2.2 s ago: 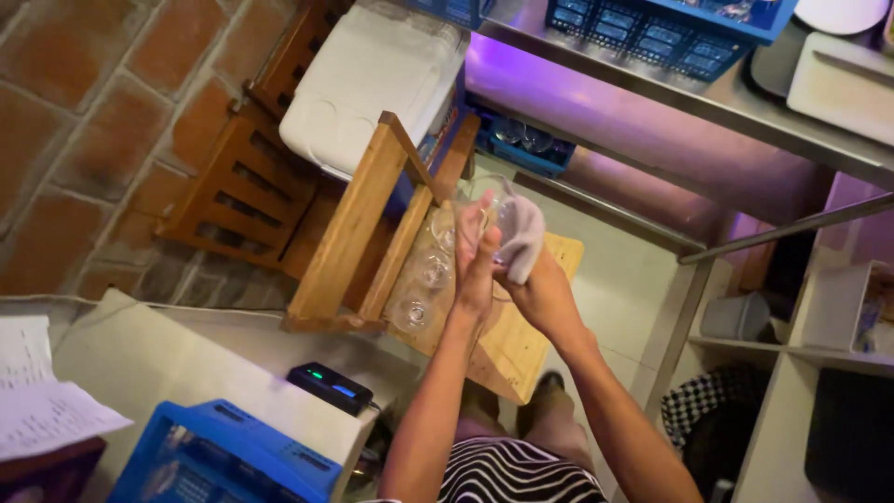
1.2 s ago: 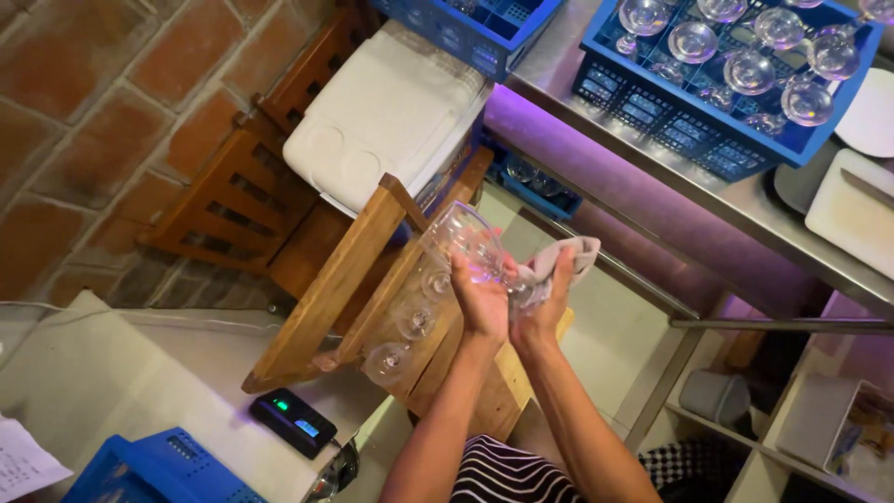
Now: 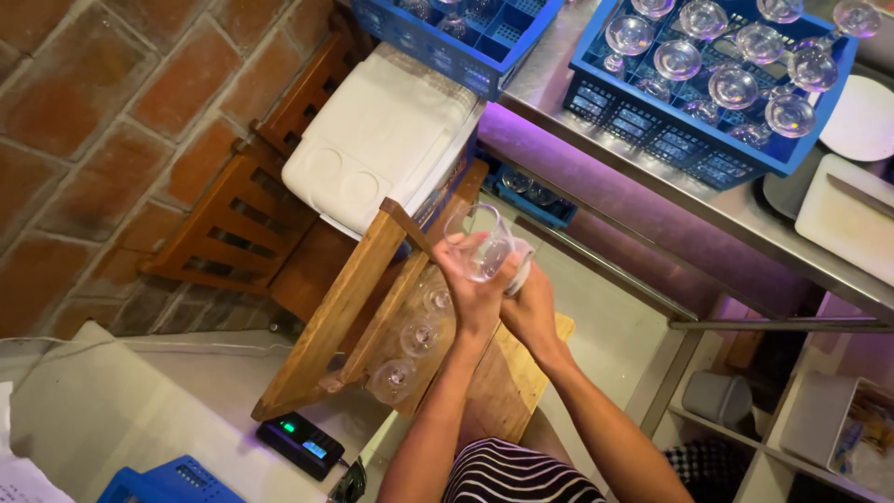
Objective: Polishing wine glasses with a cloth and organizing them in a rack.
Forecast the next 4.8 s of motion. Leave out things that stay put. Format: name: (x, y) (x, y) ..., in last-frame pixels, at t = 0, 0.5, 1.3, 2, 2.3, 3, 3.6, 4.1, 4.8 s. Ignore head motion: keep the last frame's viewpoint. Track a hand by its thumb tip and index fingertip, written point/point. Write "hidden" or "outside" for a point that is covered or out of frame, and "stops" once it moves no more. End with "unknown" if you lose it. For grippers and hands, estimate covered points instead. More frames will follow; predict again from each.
clear stemmed wine glass: (481, 246) (484, 248) (474, 243) (466, 261) (475, 270) (498, 294) (421, 356) (375, 415) outside
small white polishing cloth: (518, 265) (519, 268) (523, 286) (521, 338) (499, 366) (518, 377) stops
left hand: (515, 260)/(466, 235) (519, 258)/(470, 220) (506, 248)/(467, 224) (497, 271)/(444, 225) (505, 288)/(452, 236) (493, 332)/(471, 255) (406, 411)/(387, 310) (357, 489)/(338, 363) outside
right hand: (490, 282)/(496, 260) (499, 292)/(503, 280) (525, 301)/(521, 279) (527, 364)/(531, 329) (497, 399)/(513, 335) (499, 336)/(518, 254) (423, 401)/(446, 317) (382, 462)/(401, 368) outside

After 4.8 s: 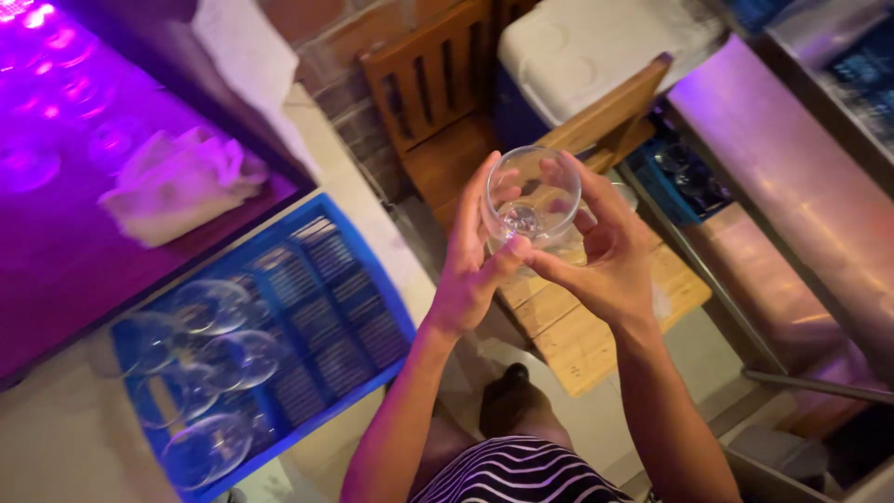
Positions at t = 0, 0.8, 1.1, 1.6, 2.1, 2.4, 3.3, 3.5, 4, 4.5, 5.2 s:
clear stemmed wine glass: (531, 198) (383, 251) (384, 268) (356, 303) (329, 340) (336, 359) (346, 361) (342, 361) (349, 357) (346, 350) (346, 350)
left hand: (524, 244)/(493, 160) (339, 321)/(306, 229) (341, 336)/(314, 242) (297, 370)/(290, 271) (269, 397)/(282, 304) (281, 414)/(295, 323) (315, 401)/(310, 329) (313, 403)/(304, 329) (316, 399)/(304, 327) (332, 417)/(309, 372) (499, 314)/(499, 277)
right hand: (522, 255)/(564, 154) (350, 323)/(372, 219) (351, 338)/(377, 235) (310, 374)/(350, 277) (278, 404)/(317, 320) (293, 408)/(330, 335) (314, 405)/(334, 346) (312, 405)/(333, 346) (313, 402)/(343, 339) (345, 411)/(399, 342) (515, 314)/(565, 279)

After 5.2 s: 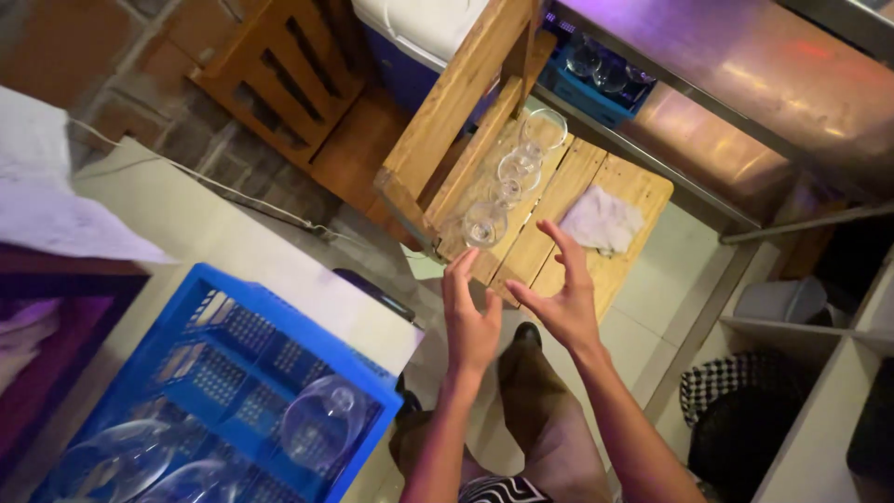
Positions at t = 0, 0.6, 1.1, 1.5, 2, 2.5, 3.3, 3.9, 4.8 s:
clear stemmed wine glass: (483, 226) (486, 236) (491, 248) (511, 280) (608, 272) (599, 258) (577, 251) (585, 252) (681, 336)
small white polishing cloth: (602, 221) (602, 221) (602, 221) (602, 221) (602, 221) (602, 221) (600, 220) (656, 280) (749, 298)
left hand: (489, 291)/(471, 250) (497, 258)/(458, 218) (505, 264)/(468, 225) (543, 298)/(492, 250) (693, 308)/(605, 222) (649, 247)/(608, 208) (598, 228)/(584, 206) (623, 244)/(591, 218) (794, 381)/(731, 326)
right hand: (507, 285)/(547, 220) (492, 257)/(514, 210) (489, 264)/(513, 223) (521, 306)/(549, 252) (722, 293)/(727, 255) (718, 251)/(715, 228) (599, 245)/(613, 213) (693, 284)/(678, 270) (829, 284)/(763, 283)

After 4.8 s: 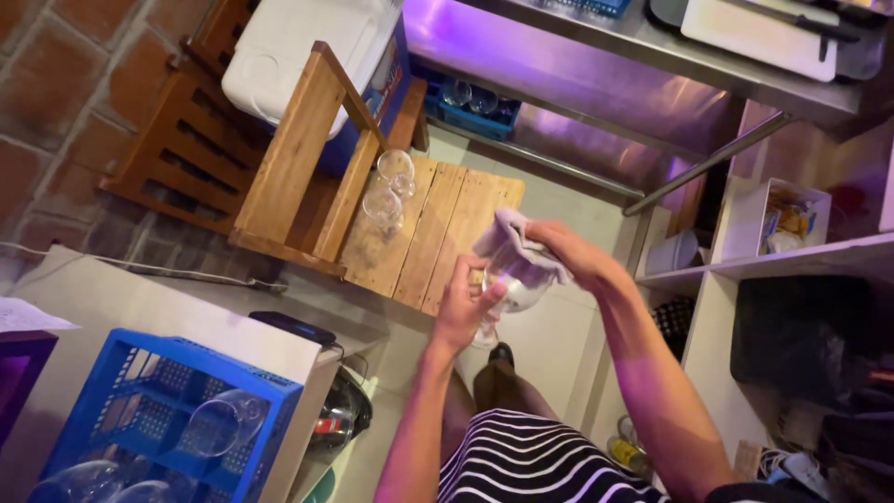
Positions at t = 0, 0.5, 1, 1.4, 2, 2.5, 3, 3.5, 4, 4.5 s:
clear stemmed wine glass: (508, 284) (495, 288) (479, 299) (501, 260) (470, 267) (459, 261) (483, 268) (494, 262) (461, 249) (456, 251)
small white polishing cloth: (520, 245) (533, 249) (523, 299) (553, 263) (526, 279) (502, 267) (499, 281) (509, 268) (492, 252) (479, 261)
left hand: (501, 288)/(489, 265) (489, 271)/(486, 265) (481, 293)/(480, 275) (422, 258)/(425, 219) (435, 242)/(462, 233) (426, 244)/(450, 237) (474, 239)/(489, 244) (468, 233)/(478, 232) (450, 232)/(466, 223) (458, 233)/(451, 205)
right hand: (530, 223)/(509, 232) (507, 276)/(521, 237) (506, 342)/(512, 313) (528, 282)/(531, 273) (533, 314)/(526, 307) (512, 297)/(508, 274) (486, 325)/(480, 287) (538, 265)/(521, 285) (490, 298)/(496, 269) (476, 303)/(486, 248)

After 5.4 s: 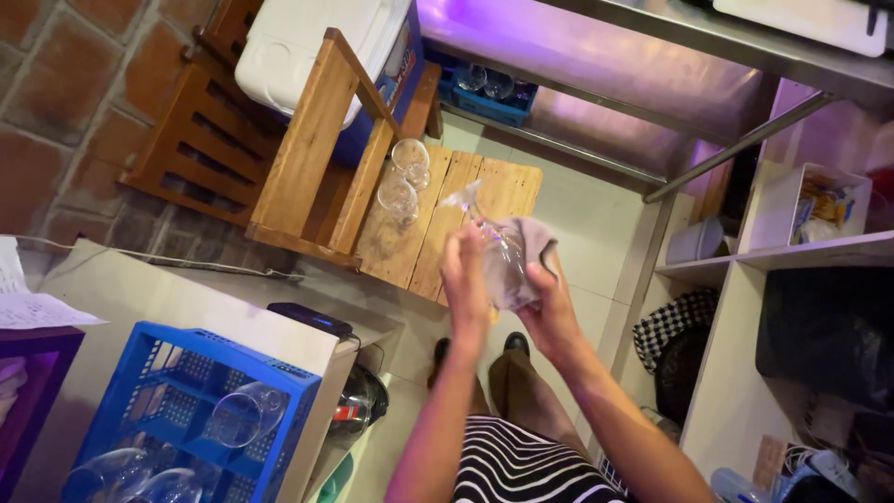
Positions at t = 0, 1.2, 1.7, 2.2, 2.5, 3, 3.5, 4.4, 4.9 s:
clear stemmed wine glass: (497, 251) (521, 252) (462, 237) (466, 241) (460, 232) (483, 224) (513, 266) (422, 248) (429, 240)
small white polishing cloth: (528, 256) (545, 229) (581, 214) (552, 251) (550, 257) (520, 241) (532, 213) (482, 251) (461, 260)
left hand: (471, 230)/(483, 230) (470, 253)/(488, 253) (433, 238)/(430, 223) (473, 256)/(420, 200) (499, 249)/(489, 226) (502, 251)/(455, 218) (510, 285)/(494, 242) (457, 268)/(415, 241) (422, 278)/(412, 228)
right hand: (535, 266)/(524, 230) (543, 216)/(534, 200) (588, 227)/(603, 178) (545, 231)/(534, 231) (553, 235)/(547, 238) (475, 258)/(523, 200) (501, 227)/(506, 202) (470, 286)/(475, 233) (435, 266)/(446, 206)

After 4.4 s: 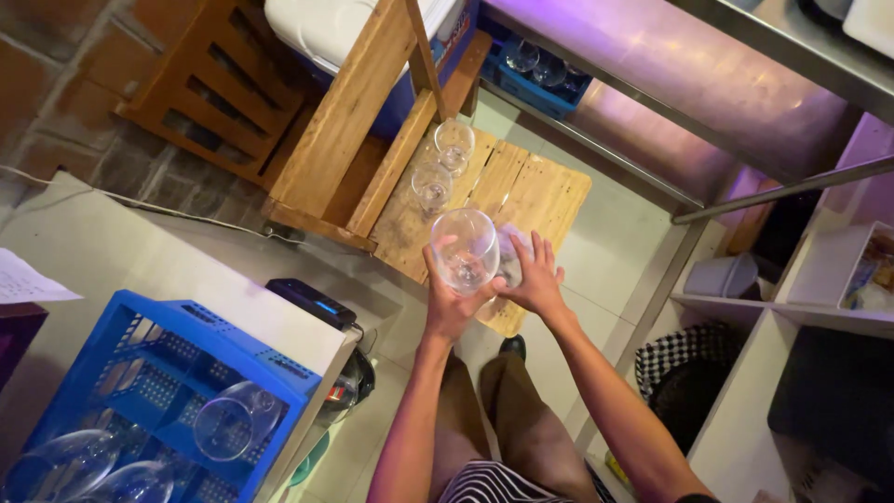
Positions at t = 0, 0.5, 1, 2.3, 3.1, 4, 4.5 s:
clear stemmed wine glass: (464, 251) (484, 246) (474, 256) outside outside outside outside
small white polishing cloth: (511, 254) (486, 259) stops
left hand: (501, 284)/(456, 241) (470, 297)/(458, 227) (436, 354)/(411, 252) outside outside outside outside
right hand: (496, 294)/(512, 237) (486, 285)/(511, 214) (467, 338)/(478, 247) outside outside outside outside

